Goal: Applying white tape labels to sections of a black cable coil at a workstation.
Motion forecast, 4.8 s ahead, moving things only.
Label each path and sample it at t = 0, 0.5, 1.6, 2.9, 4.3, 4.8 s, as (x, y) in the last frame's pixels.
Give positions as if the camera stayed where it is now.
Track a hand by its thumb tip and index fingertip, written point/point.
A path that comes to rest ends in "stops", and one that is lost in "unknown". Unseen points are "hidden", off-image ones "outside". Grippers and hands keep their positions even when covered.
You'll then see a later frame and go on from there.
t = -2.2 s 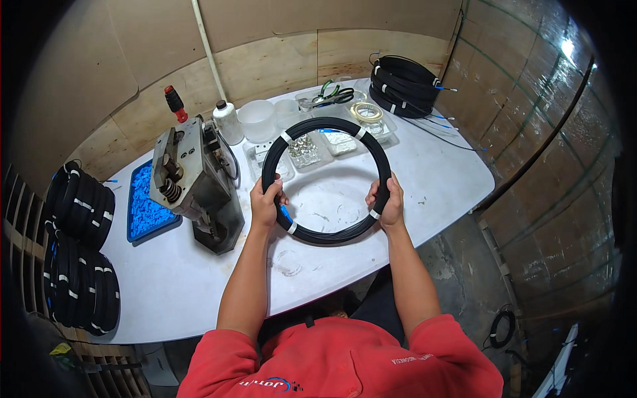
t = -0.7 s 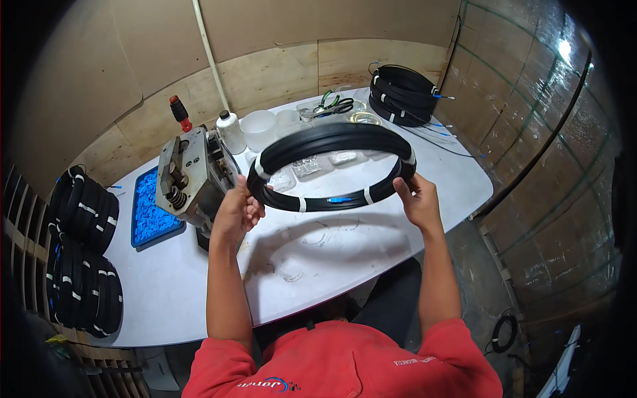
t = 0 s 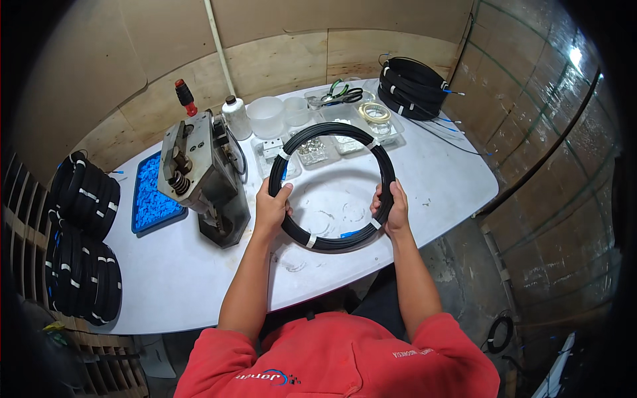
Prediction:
right hand: (393, 179)/(383, 184) (389, 189)/(377, 178) (392, 187)/(384, 187) (390, 189)/(382, 186) (391, 181)/(391, 173) (369, 145)/(362, 133)

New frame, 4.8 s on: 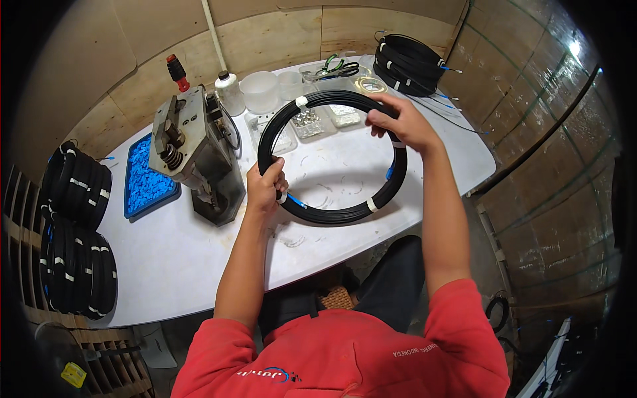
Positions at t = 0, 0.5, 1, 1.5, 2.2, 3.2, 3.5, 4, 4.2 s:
right hand: (370, 116)/(362, 105) (400, 163)/(386, 148) (400, 165)/(385, 153) stops

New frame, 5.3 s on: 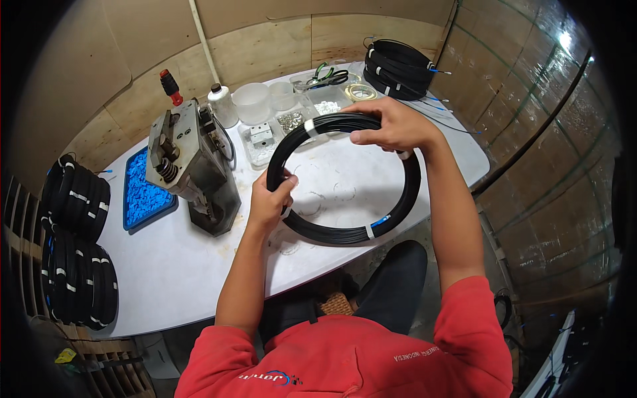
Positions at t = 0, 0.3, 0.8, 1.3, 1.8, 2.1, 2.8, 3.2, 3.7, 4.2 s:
black cable coil with white tape: (343, 178) (325, 169) (323, 171) (325, 172) stops
left hand: (290, 177)/(289, 173) (278, 167)/(274, 175) (274, 167)/(269, 179) (276, 168)/(274, 177) (275, 169)/(273, 179) (276, 169)/(275, 178) stops
right hand: (352, 137)/(344, 118) (387, 134)/(370, 138) (386, 177)/(373, 169) (386, 175)/(374, 170) (375, 181)/(373, 172) (375, 181)/(374, 171) (374, 181)/(374, 173) (376, 181)/(375, 172) (384, 177)/(374, 172) (384, 176)/(375, 172)

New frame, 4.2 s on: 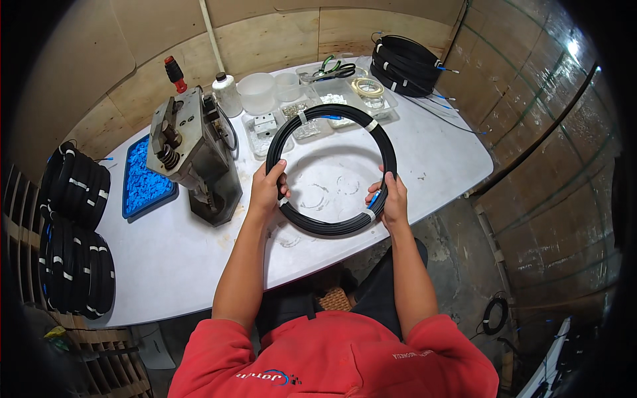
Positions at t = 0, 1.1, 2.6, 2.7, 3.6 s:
right hand: (389, 171)/(379, 167) (394, 172)/(380, 167) (401, 162)/(390, 154) (401, 167)/(390, 158) (396, 172)/(380, 174)

